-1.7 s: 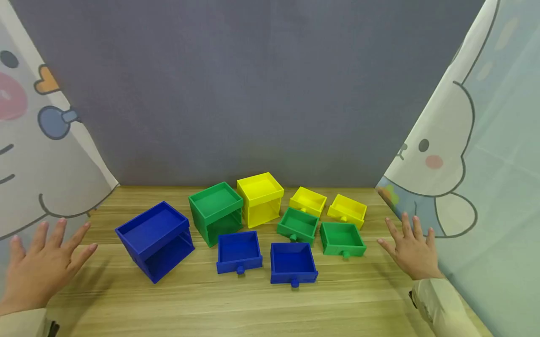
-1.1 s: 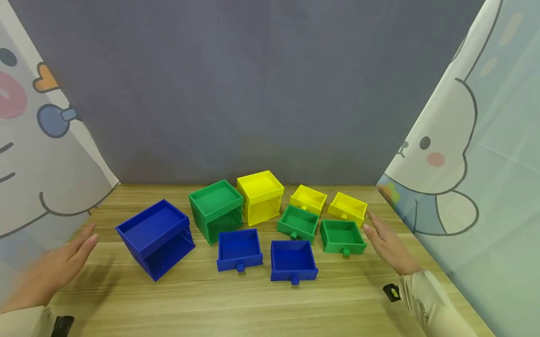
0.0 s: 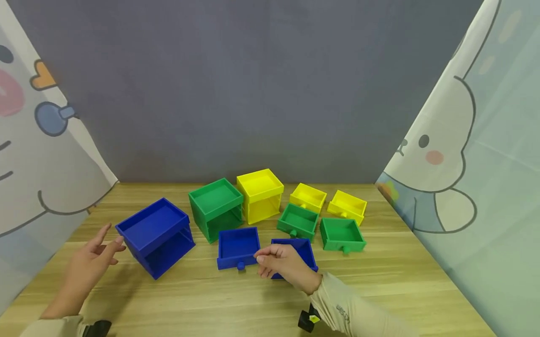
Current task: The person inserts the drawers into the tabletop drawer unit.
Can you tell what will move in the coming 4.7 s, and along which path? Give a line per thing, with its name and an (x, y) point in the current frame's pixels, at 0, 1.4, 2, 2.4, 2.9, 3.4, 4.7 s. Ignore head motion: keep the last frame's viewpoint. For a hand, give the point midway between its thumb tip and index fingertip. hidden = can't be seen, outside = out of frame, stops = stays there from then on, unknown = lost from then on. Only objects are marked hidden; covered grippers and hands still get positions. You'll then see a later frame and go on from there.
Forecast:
blue plastic drawer: (239, 248) (239, 248) (239, 248) (240, 247) (234, 252) (218, 257) (186, 260)
left hand: (104, 233) (114, 231) (116, 233) (117, 233) stops
right hand: (255, 263) (231, 277) (232, 271) (233, 271) (228, 277) (217, 285) (192, 285)

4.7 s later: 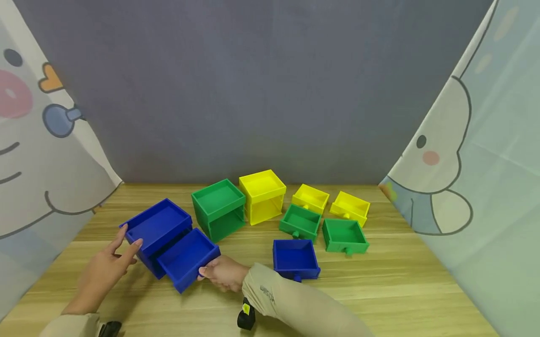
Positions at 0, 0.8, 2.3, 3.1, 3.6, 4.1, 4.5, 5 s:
right hand: (194, 284) (185, 290) (189, 286) (188, 284) (188, 280) (185, 280) (183, 285) (188, 283)

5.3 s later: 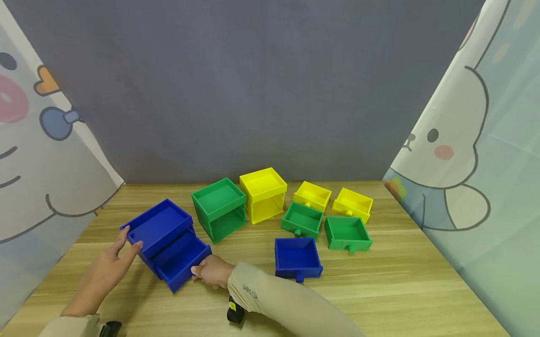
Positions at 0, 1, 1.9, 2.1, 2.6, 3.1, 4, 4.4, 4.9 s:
blue plastic drawer: (181, 261) (178, 258) (174, 256) (175, 256) (175, 257) (173, 254) stops
right hand: (187, 283) (190, 277) (185, 275) (185, 275) (185, 274) (183, 272) (180, 268) (187, 267) (239, 272)

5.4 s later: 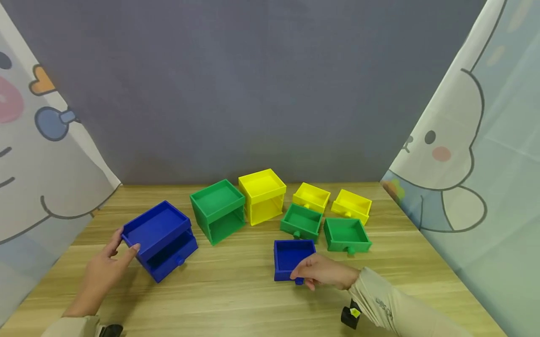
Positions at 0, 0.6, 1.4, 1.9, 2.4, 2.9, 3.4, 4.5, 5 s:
blue plastic drawer: (296, 259) (296, 259) (298, 259) (297, 258) (289, 260) (272, 263) (256, 264) (213, 266) (198, 269)
right hand: (291, 284) (306, 296) (296, 291) (297, 288) (291, 289) (278, 295) (264, 294) (222, 293) (208, 297)

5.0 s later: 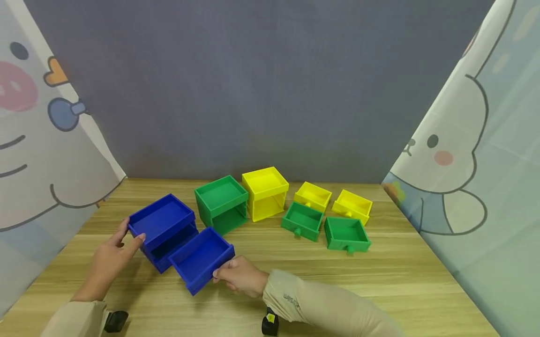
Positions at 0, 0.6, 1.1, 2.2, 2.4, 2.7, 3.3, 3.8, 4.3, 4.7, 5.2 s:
blue plastic drawer: (201, 260) (193, 259) (190, 255) (184, 252) (183, 251) (182, 250) (179, 246) (176, 244) (176, 243) (173, 241) (171, 238)
right hand: (210, 288) (200, 287) (194, 282) (190, 276) (189, 276) (187, 274) (183, 270) (178, 266) (178, 263) (174, 257) (170, 254)

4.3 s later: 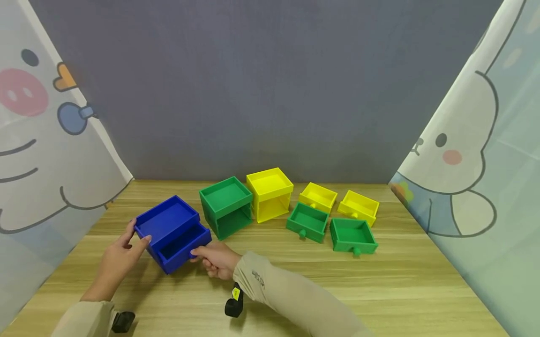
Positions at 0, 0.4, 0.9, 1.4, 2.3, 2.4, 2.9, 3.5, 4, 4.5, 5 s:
left hand: (132, 230) (132, 230) (132, 230) (133, 230) (167, 207) (180, 205) (206, 202) stops
right hand: (183, 263) (179, 258) (175, 255) (174, 251) (241, 244) (252, 242) (289, 243) (293, 245) (292, 241) (298, 238) (299, 237)

